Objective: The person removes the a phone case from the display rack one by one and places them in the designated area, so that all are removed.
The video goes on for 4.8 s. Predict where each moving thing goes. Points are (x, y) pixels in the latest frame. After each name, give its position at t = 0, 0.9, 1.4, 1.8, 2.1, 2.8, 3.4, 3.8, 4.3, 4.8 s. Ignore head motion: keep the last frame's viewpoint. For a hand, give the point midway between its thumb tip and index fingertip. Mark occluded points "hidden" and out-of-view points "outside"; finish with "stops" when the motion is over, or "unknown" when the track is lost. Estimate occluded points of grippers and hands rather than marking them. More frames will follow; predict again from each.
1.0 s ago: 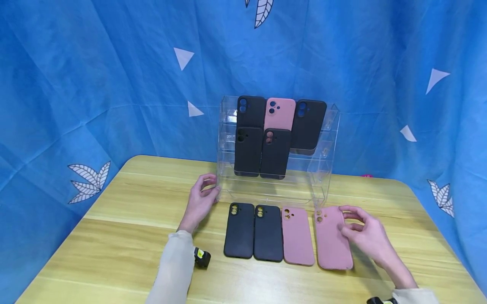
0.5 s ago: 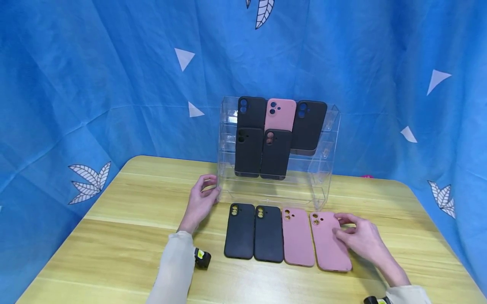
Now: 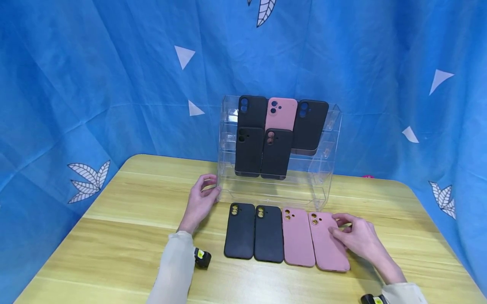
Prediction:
right hand: (331, 222) (332, 198) (325, 176) (318, 163) (311, 158) (296, 154) (291, 153) (289, 153) (292, 152) (298, 150)

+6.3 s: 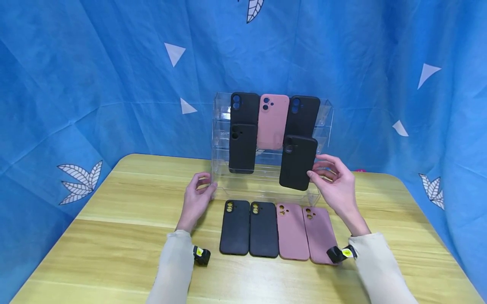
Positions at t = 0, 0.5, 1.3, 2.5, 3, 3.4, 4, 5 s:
black phone case: (298, 163) (311, 171) (331, 193) (353, 222) (353, 230) (352, 234) stops
right hand: (313, 165) (325, 175) (346, 193) (364, 214) (361, 220) (359, 224) stops

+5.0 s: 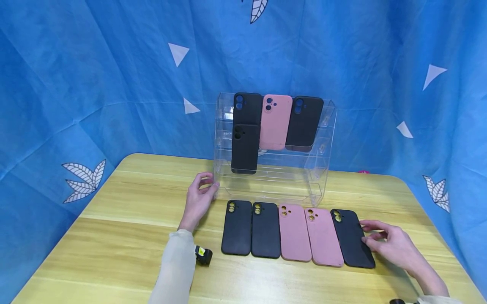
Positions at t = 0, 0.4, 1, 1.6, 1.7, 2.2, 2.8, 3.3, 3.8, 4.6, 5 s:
right hand: (361, 230) (359, 221) (349, 200) (337, 187) (336, 185) (327, 178) (311, 166) (299, 159) (285, 153) (266, 151) (262, 151)

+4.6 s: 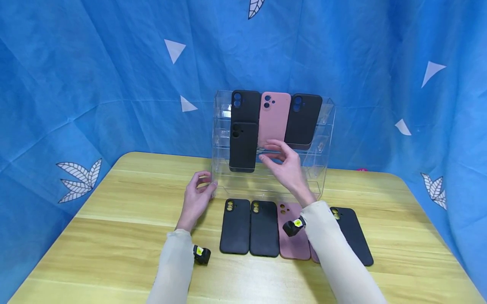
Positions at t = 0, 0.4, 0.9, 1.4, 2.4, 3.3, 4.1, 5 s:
black phone case: (243, 147) (243, 147) (243, 147) (244, 147) (252, 142) (271, 154) (293, 167) (324, 180)
right hand: (265, 149) (260, 150) (258, 148) (258, 147) (266, 144) (286, 154) (308, 166) (339, 177)

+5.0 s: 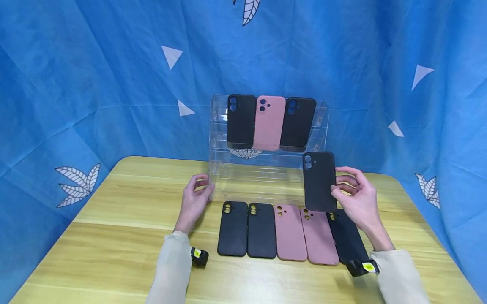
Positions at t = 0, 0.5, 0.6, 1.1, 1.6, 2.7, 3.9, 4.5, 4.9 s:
black phone case: (320, 182) (336, 193) (339, 195) (355, 205) (373, 219) (375, 235) stops
left hand: (214, 181) (214, 180) (214, 181) (214, 181) (214, 181) (214, 181) (214, 181) (211, 167) (213, 141)
right hand: (334, 178) (354, 189) (357, 191) (372, 200) (385, 211) (383, 225) (378, 219) (349, 193) (332, 177)

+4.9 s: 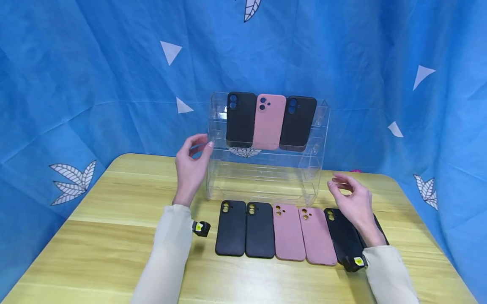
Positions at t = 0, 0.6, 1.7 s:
left hand: (212, 140) (227, 118) (232, 111)
right hand: (331, 177) (320, 158) (319, 156)

